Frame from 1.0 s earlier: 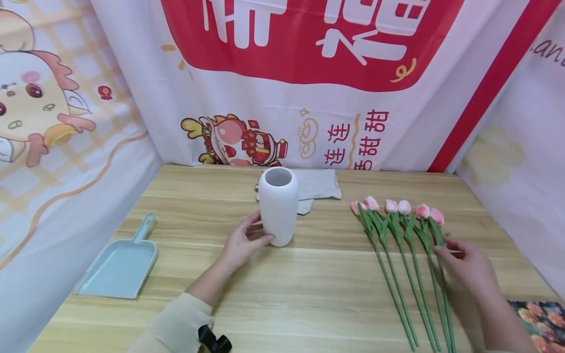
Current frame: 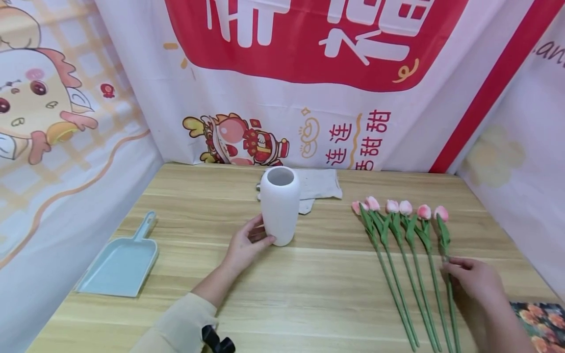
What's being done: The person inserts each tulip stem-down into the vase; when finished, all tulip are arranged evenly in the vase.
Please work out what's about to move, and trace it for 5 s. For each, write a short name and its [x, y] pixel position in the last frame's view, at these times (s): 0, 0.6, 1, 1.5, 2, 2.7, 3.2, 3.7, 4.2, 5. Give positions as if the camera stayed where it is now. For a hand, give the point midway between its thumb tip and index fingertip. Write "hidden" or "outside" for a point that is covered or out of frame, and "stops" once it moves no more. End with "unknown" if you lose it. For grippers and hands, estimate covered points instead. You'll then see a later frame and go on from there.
pink tulip: [447, 259] [447, 212] [413, 192] [375, 168] [360, 159] [377, 149] [343, 136] [292, 146] [269, 161] [269, 161]
right hand: [439, 260] [435, 217] [405, 195] [366, 172] [353, 157] [360, 150] [323, 149] [285, 161] [283, 162] [385, 187]

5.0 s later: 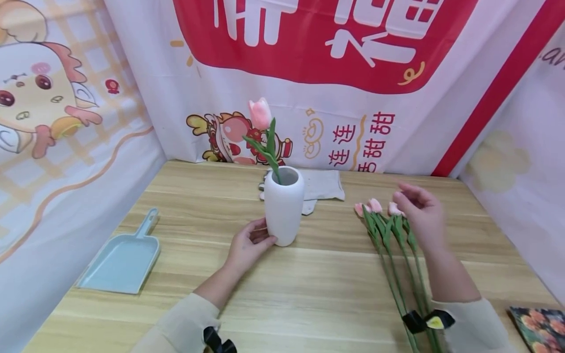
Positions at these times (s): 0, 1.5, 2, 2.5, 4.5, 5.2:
pink tulip: [432, 256] [432, 256] [435, 262] [442, 253] [397, 196] [395, 171]
right hand: [389, 189] [426, 259] [426, 260] [433, 251] [386, 197] [381, 172]

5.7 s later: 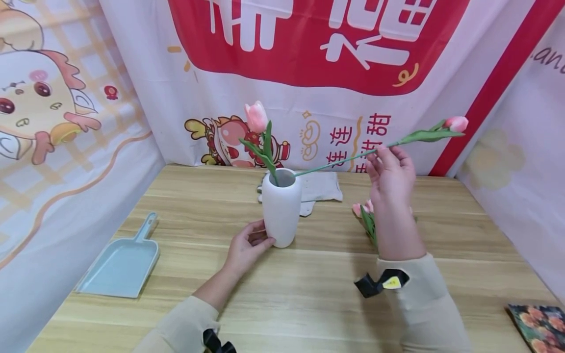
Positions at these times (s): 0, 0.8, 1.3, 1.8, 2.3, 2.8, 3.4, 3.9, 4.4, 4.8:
pink tulip: [392, 145] [339, 134] [297, 145] [286, 161] stops
right hand: [377, 144] [323, 145] [290, 164] [286, 167] [316, 169] [380, 198] [413, 234] [410, 254] [409, 258] [414, 255]

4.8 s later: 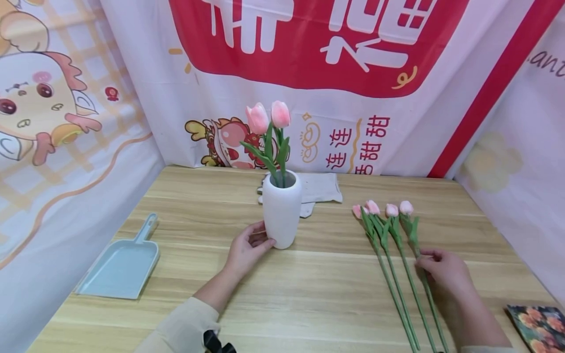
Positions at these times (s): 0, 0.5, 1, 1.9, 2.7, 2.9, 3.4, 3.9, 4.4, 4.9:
pale pink-white tulip: [417, 253] [417, 236] [403, 218] [397, 184] [394, 152] [387, 146] [346, 138] [303, 149] [293, 159] [293, 163]
right hand: [413, 256] [411, 238] [394, 217] [384, 185] [376, 151] [365, 149] [327, 151] [295, 165] [291, 169] [307, 170]

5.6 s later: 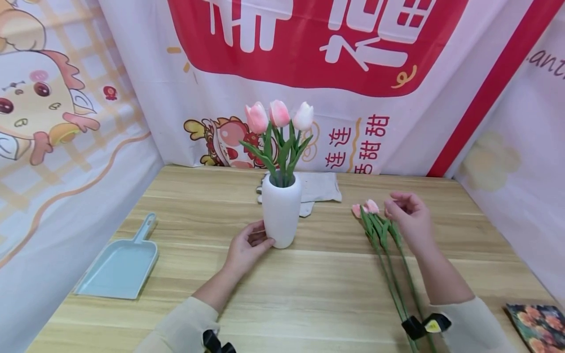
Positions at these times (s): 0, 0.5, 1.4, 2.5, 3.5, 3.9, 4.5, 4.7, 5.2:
light pink tulip: [401, 251] [401, 251] [402, 254] [406, 235] [387, 212] [386, 200] [387, 167] [390, 161] [382, 158]
right hand: [382, 198] [401, 227] [395, 255] [398, 236] [376, 214] [376, 200] [379, 165] [379, 158] [364, 157]

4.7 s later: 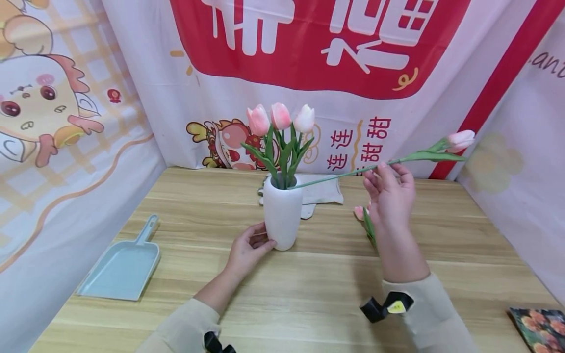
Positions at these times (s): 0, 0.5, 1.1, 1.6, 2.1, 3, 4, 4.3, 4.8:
light pink tulip: [391, 163] [383, 160] [355, 156] [317, 154] [287, 161] [282, 178] stops
right hand: [380, 160] [365, 159] [334, 162] [301, 168] [279, 180] [316, 180] [388, 234] [387, 249] [384, 259]

